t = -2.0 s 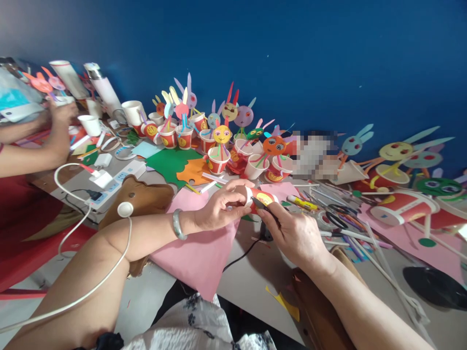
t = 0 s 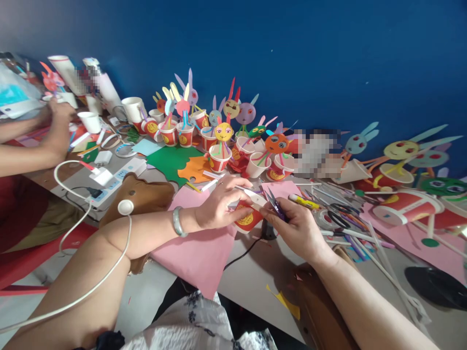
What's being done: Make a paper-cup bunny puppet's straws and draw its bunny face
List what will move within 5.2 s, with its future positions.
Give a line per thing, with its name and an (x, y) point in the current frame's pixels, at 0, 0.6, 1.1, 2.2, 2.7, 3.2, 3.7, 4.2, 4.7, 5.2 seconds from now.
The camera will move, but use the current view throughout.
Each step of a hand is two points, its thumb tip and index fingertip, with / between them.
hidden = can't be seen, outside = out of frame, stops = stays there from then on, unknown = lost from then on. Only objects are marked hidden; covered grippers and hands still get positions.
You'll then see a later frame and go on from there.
red and white paper cup: (250, 211) (252, 210) (249, 208) (242, 199) (243, 198) (242, 200) (242, 202) (246, 202) (250, 202) (252, 204)
small purple-handled scissors: (273, 203) (276, 208) (289, 199) (271, 209) (263, 209) (264, 211) (264, 210) (267, 209) stops
left hand: (252, 210)/(250, 204) (252, 212)/(253, 211) (253, 204)/(256, 186) (250, 203)/(246, 188) (248, 208)/(250, 190) (250, 210)/(249, 189) (250, 211)/(252, 190) (251, 210)/(250, 194) (253, 200)/(256, 193) (256, 195)/(252, 197)
right hand: (262, 208)/(266, 215) (264, 210)/(276, 221) (269, 203)/(270, 209) (261, 209)/(271, 217) (258, 214)/(272, 220) (261, 213)/(272, 224) (261, 213)/(272, 227) (263, 213)/(272, 228) (263, 210)/(275, 223) (264, 209)/(277, 223)

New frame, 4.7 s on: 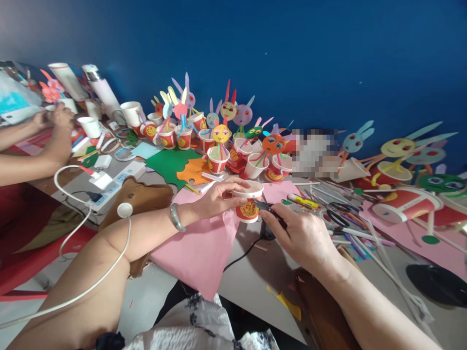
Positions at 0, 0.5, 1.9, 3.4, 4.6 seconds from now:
red and white paper cup: (248, 202) (249, 204) (251, 206) (253, 213) (254, 212)

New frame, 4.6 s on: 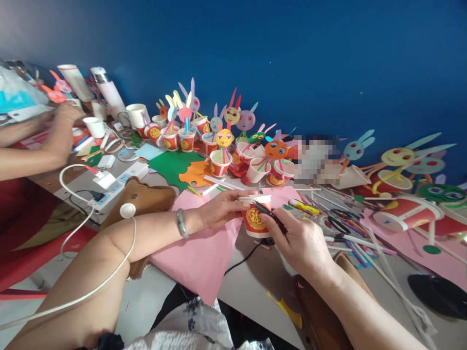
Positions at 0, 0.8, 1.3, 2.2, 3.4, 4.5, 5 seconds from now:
red and white paper cup: (256, 216) (254, 216) (243, 191) (215, 163) (185, 162) (179, 161) (183, 162)
small purple-handled scissors: (268, 212) (268, 211) (298, 216) (265, 207) (305, 239) (311, 239) hidden
left hand: (254, 205)/(262, 193) (255, 205)/(254, 203) (249, 195)/(240, 195) (215, 161)/(214, 160) (186, 165)/(189, 164) (186, 166)/(186, 147) (194, 156)/(182, 133)
right hand: (264, 215)/(269, 224) (263, 215)/(266, 227) (282, 213)/(292, 221) (262, 211)/(271, 207) (315, 237)/(315, 236) (310, 240)/(314, 241) (279, 219)/(282, 219)

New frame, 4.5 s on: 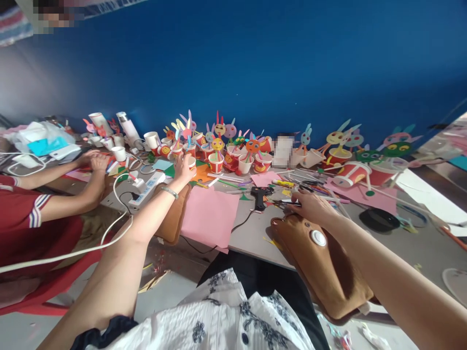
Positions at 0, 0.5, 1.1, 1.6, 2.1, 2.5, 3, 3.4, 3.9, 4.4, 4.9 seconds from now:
red and white paper cup: (189, 166) (191, 168) (196, 159) (211, 144) (240, 173) (244, 179) (246, 188) (244, 185) (244, 189) (245, 186) (245, 183)
bunch of pastel straws: (232, 179) (232, 179) (226, 178) (250, 160) (267, 160) (272, 155) (264, 162) (264, 160) (273, 156) (273, 154) (269, 160)
left hand: (195, 169)/(193, 156) (199, 162)/(188, 147) (199, 162)/(195, 149) (220, 149)/(208, 133) (245, 173)/(240, 164) (248, 190)/(250, 174) (245, 201)/(255, 184) (245, 195)/(251, 186) (240, 201)/(254, 187) (245, 197)/(253, 184) (245, 195)/(252, 172)
right hand: (289, 203)/(293, 203) (265, 191)/(268, 192) (230, 182)/(231, 177) (253, 171)/(261, 175) (261, 168)/(261, 169) (259, 166)/(261, 167) (252, 177)/(248, 176) (257, 178)/(248, 173) (264, 161)/(260, 166) (263, 162)/(261, 166) (254, 173)/(252, 173)

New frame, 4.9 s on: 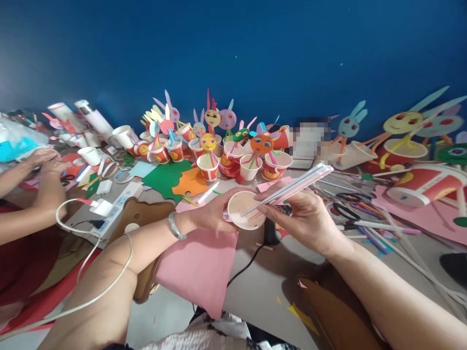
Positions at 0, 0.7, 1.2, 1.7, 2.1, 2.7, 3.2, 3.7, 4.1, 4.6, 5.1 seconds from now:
bunch of pastel straws: (290, 189) (280, 199) (276, 202) (280, 210) (279, 216) (283, 213) (285, 210) (289, 211) (298, 211) (311, 222) (315, 228)
left hand: (244, 233)/(256, 193) (253, 239)/(256, 195) (255, 240)/(257, 197) (254, 241)/(256, 199) (255, 240)/(253, 201) (254, 237)/(254, 198) (254, 232)/(253, 197) (254, 227)/(247, 195) (255, 229)/(247, 196) stops
right hand: (259, 204)/(255, 203) (257, 204)/(257, 209) (256, 204)/(256, 211) (255, 208)/(256, 214) (254, 213)/(252, 220) (253, 209)/(247, 215) (254, 206)/(253, 214) (254, 205)/(252, 208) (260, 202)/(260, 207) stops

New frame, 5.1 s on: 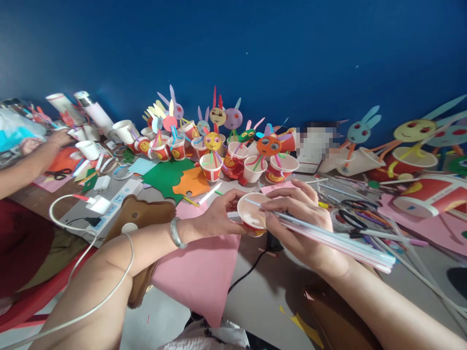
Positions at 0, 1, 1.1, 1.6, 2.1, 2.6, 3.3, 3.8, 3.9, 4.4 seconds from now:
bunch of pastel straws: (328, 238) (322, 230) (320, 229) (318, 224) (316, 218) (315, 214) (304, 213) (300, 217) (301, 217) (292, 215)
left hand: (259, 238)/(253, 200) (252, 222)/(260, 194) (248, 209)/(257, 196) (248, 204)/(247, 205) (250, 206)/(244, 206) (248, 204)/(242, 205) (249, 203)/(238, 211) (249, 203)/(237, 211) (248, 203)/(237, 212) (250, 206)/(235, 216)

